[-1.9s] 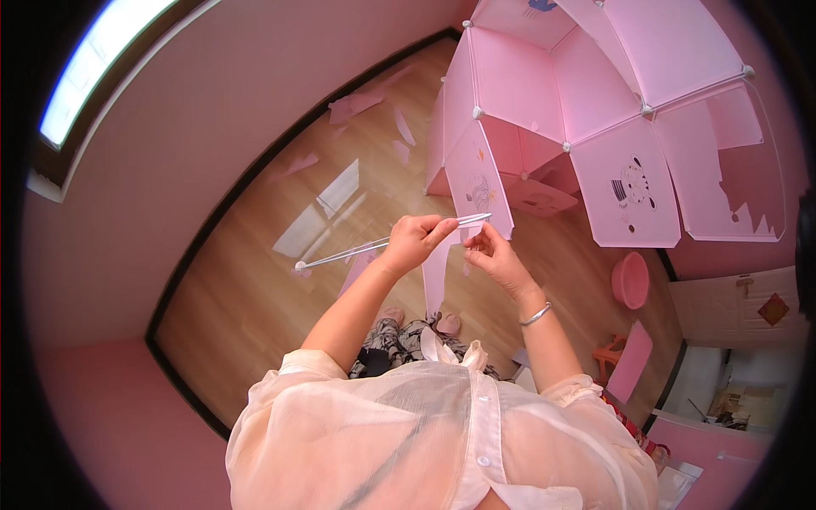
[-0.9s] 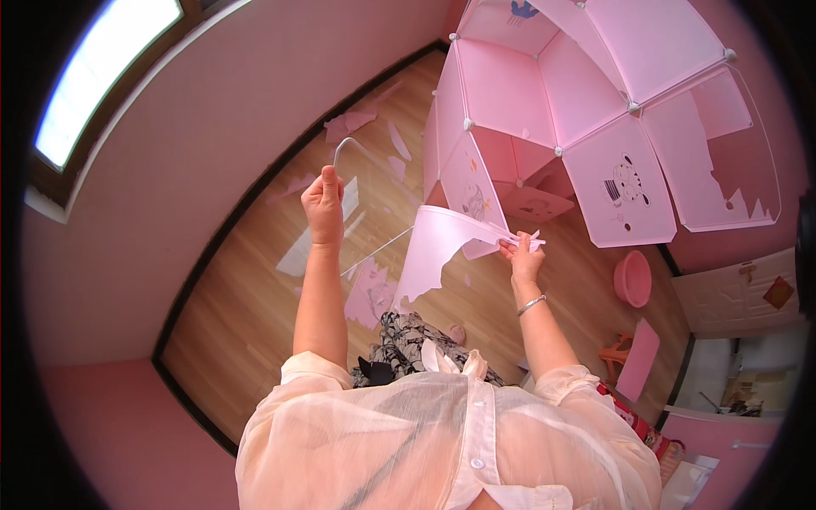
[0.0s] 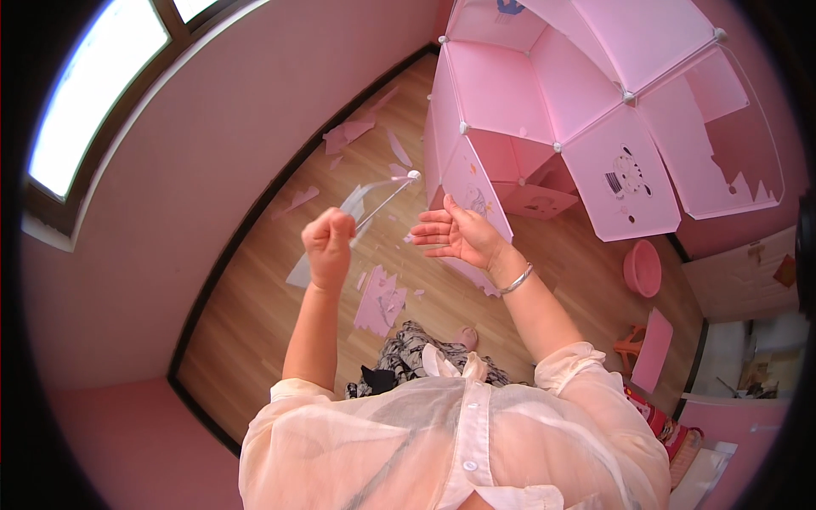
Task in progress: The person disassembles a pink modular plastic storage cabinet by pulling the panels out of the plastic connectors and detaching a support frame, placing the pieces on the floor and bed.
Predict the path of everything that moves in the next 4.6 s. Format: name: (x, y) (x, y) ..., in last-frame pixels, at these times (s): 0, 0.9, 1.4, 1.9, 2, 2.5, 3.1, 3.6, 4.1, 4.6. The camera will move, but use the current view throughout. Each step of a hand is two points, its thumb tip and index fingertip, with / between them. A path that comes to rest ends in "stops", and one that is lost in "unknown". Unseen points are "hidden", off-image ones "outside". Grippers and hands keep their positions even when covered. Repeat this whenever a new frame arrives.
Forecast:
white wire panel frame: (376, 210) (427, 238) (438, 245) (442, 246) (438, 246) (425, 256) (444, 217) (442, 228) (485, 245) (502, 267)
white round connector: (413, 176) (372, 117) (387, 129) (352, 161) (345, 166) (362, 159) (334, 233) (327, 239) (373, 165) (417, 105)
white round connector: hidden (370, 206) (366, 219) (400, 185) (407, 178) (340, 193) (431, 77) (415, 85) (426, 91) (447, 110)
thin pink plastic strip: hidden (417, 185) (393, 204) (367, 175) hidden hidden hidden hidden hidden hidden
left hand: (341, 212)/(351, 234) (449, 222)/(449, 226) (384, 270)/(378, 272) (365, 170)/(388, 167) (351, 173)/(372, 172) (371, 175)/(394, 182) (352, 226)/(347, 210) (348, 224)/(339, 223) (333, 188)/(337, 197) (436, 90)/(425, 98)
right hand: (442, 204)/(426, 215) (475, 288)/(468, 280) (492, 304)/(483, 288) (498, 322)/(491, 301) (498, 327)/(490, 304) (487, 346)/(483, 331) (540, 323)/(564, 288) (558, 324)/(578, 283) (610, 328)/(625, 288) (618, 367)/(637, 331)

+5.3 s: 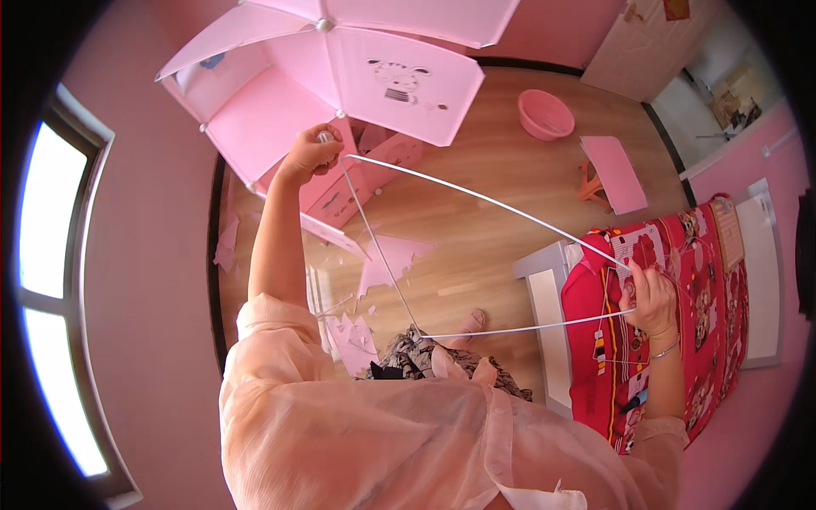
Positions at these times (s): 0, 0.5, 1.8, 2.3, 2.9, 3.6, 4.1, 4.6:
white wire panel frame: (478, 261) (616, 281) (630, 322) (633, 304) (633, 304) hidden hidden hidden
white round connector: (373, 194) (482, 184) (554, 185) (563, 155) (545, 137) (544, 123) hidden hidden
white round connector: (325, 136) (482, 186) (553, 186) (562, 157) (545, 137) (545, 122) hidden hidden
left hand: (344, 143)/(339, 139) (488, 164)/(490, 172) (562, 178)/(561, 180) (569, 145)/(568, 154) (547, 130)/(544, 133) (535, 116)/(531, 124) (533, 149)/(530, 151) (510, 90)/(503, 89)
right hand: (634, 290)/(636, 260) (629, 352)/(651, 339) (613, 338)/(627, 354) (587, 270)/(586, 273) (599, 202)/(595, 205) (586, 168)/(583, 171) (587, 154)/(586, 159) (553, 107)/(553, 111)

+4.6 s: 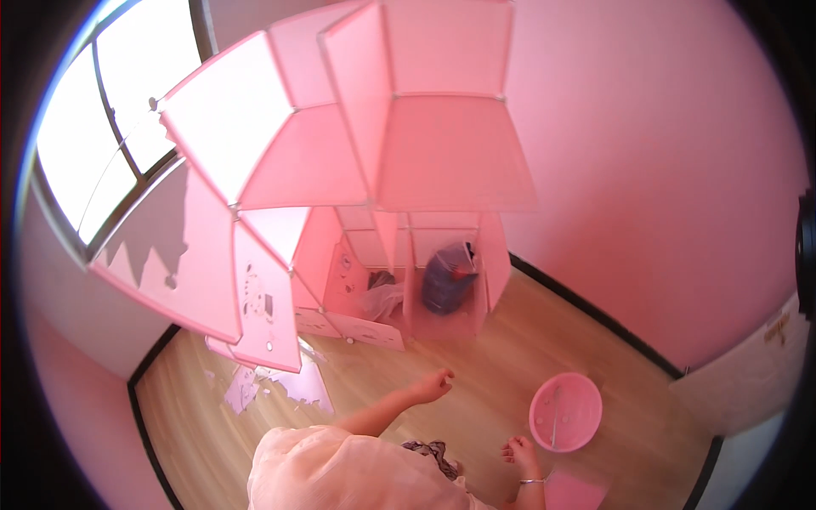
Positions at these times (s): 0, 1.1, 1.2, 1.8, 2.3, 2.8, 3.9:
broken pink door panel with wire frame: (172, 229) (160, 252) (170, 242) (187, 237) (193, 231) (192, 250) (193, 218)
left hand: (450, 387)/(451, 378) (204, 325)/(208, 327) (204, 318)/(210, 320) (182, 299)/(185, 300) (194, 132)/(187, 144) (183, 139)/(180, 149) (184, 142)/(181, 154)
right hand: (511, 438)/(509, 440) (348, 287)/(350, 295) (316, 231)/(322, 238) (196, 111)/(208, 108) (191, 106)/(206, 120) (190, 108)/(200, 116) (190, 118)/(204, 117)

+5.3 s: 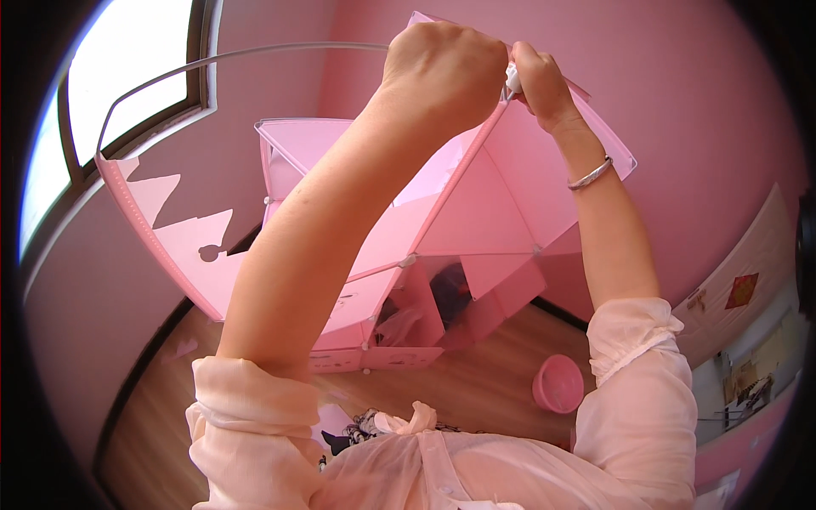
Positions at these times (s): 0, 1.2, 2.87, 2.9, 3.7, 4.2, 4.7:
broken pink door panel with wire frame: (293, 191) (296, 186) (300, 183) (302, 183) (313, 200) (335, 256) (304, 264)
white round connector: (513, 79) (508, 77) (494, 64) (492, 65) hidden hidden hidden
left hand: (496, 77)/(457, 88) (479, 73)/(439, 86) (477, 71)/(439, 82) (476, 71)/(437, 81) (457, 65)/(430, 67) (387, 78)/(349, 102) (247, 120)/(234, 147)
right hand: (504, 66)/(510, 69) (512, 71)/(490, 71) (495, 31)/(506, 70) (492, 30)/(507, 72) outside (460, 185)/(456, 197) (403, 206)/(401, 210)

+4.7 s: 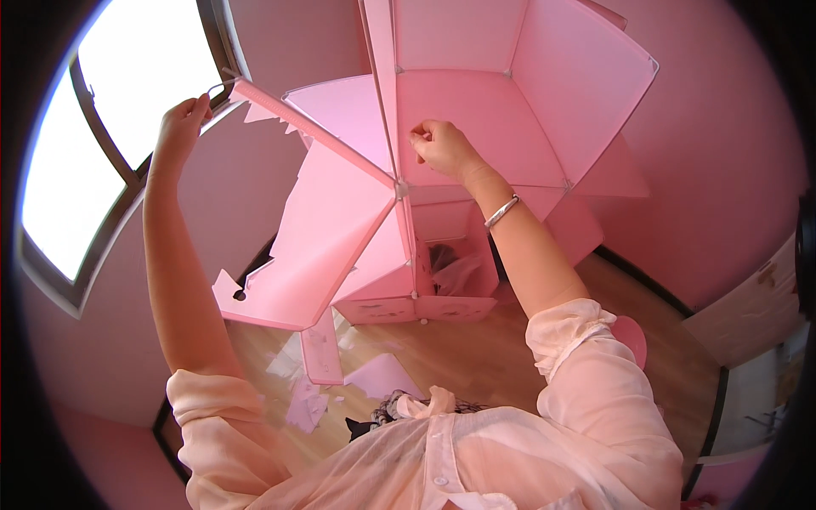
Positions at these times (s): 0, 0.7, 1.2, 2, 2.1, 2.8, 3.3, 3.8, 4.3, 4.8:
broken pink door panel with wire frame: (300, 217) (337, 277) (404, 289) (469, 324) (473, 336) (404, 404) (390, 404) (417, 416) (364, 421) (284, 416)
left hand: (207, 92)/(205, 119) (224, 249)/(235, 260) (290, 263)/(305, 273) (422, 333)/(434, 336) (439, 338)/(453, 342) (351, 395)/(360, 393) (342, 361)/(340, 349) (391, 362)/(374, 354) (340, 358)/(326, 361) (255, 359)/(249, 368)
right hand: (406, 135)/(409, 141) (415, 237)/(410, 246) (500, 265)/(497, 274) (492, 331)/(488, 326) (469, 360)/(465, 352) (443, 356)/(450, 340) (463, 419)/(482, 420) (498, 428)/(507, 429) (429, 427)/(443, 426) (327, 417)/(333, 409)

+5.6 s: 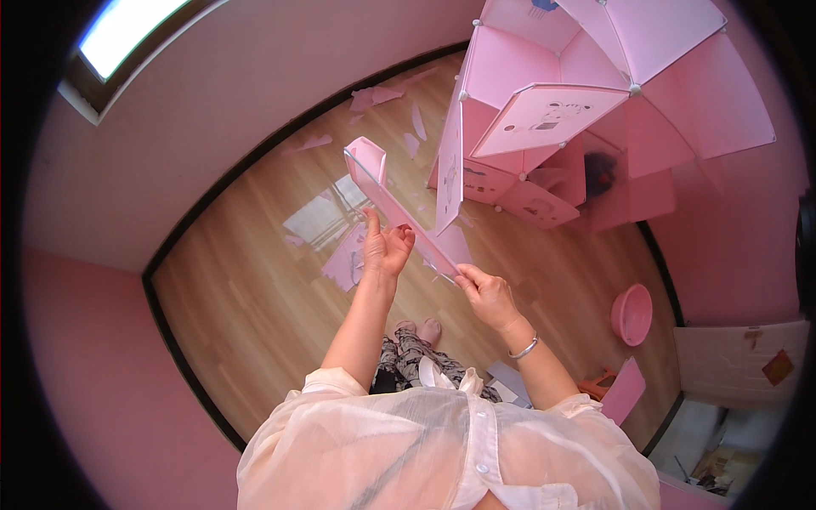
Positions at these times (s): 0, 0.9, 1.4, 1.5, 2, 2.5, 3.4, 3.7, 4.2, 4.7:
broken pink door panel with wire frame: (398, 214) (393, 191) (380, 163) (382, 163) (362, 175) (367, 185) (346, 197) (345, 196) (332, 195) (340, 192)
jagged pink plastic fragment: hidden hidden hidden hidden (385, 207) (400, 232) (364, 210) (378, 233) (351, 191) (363, 165)
left hand: (364, 207)/(396, 212) (406, 194)/(395, 167) (383, 153)/(388, 158) (380, 148)/(383, 158) (348, 149)/(359, 158) (360, 178)/(367, 178) (327, 164)/(344, 179) (323, 159)/(342, 174) (299, 157)/(318, 172) (310, 144)/(330, 151)
right hand: (459, 279)/(458, 270) (453, 269)/(448, 268) (414, 251)/(420, 243) (406, 250)/(413, 240) (398, 229)/(403, 225) (373, 193)/(382, 192) (362, 204)/(370, 212) (361, 206)/(362, 213) (370, 233)/(381, 214) (419, 227)/(425, 230)

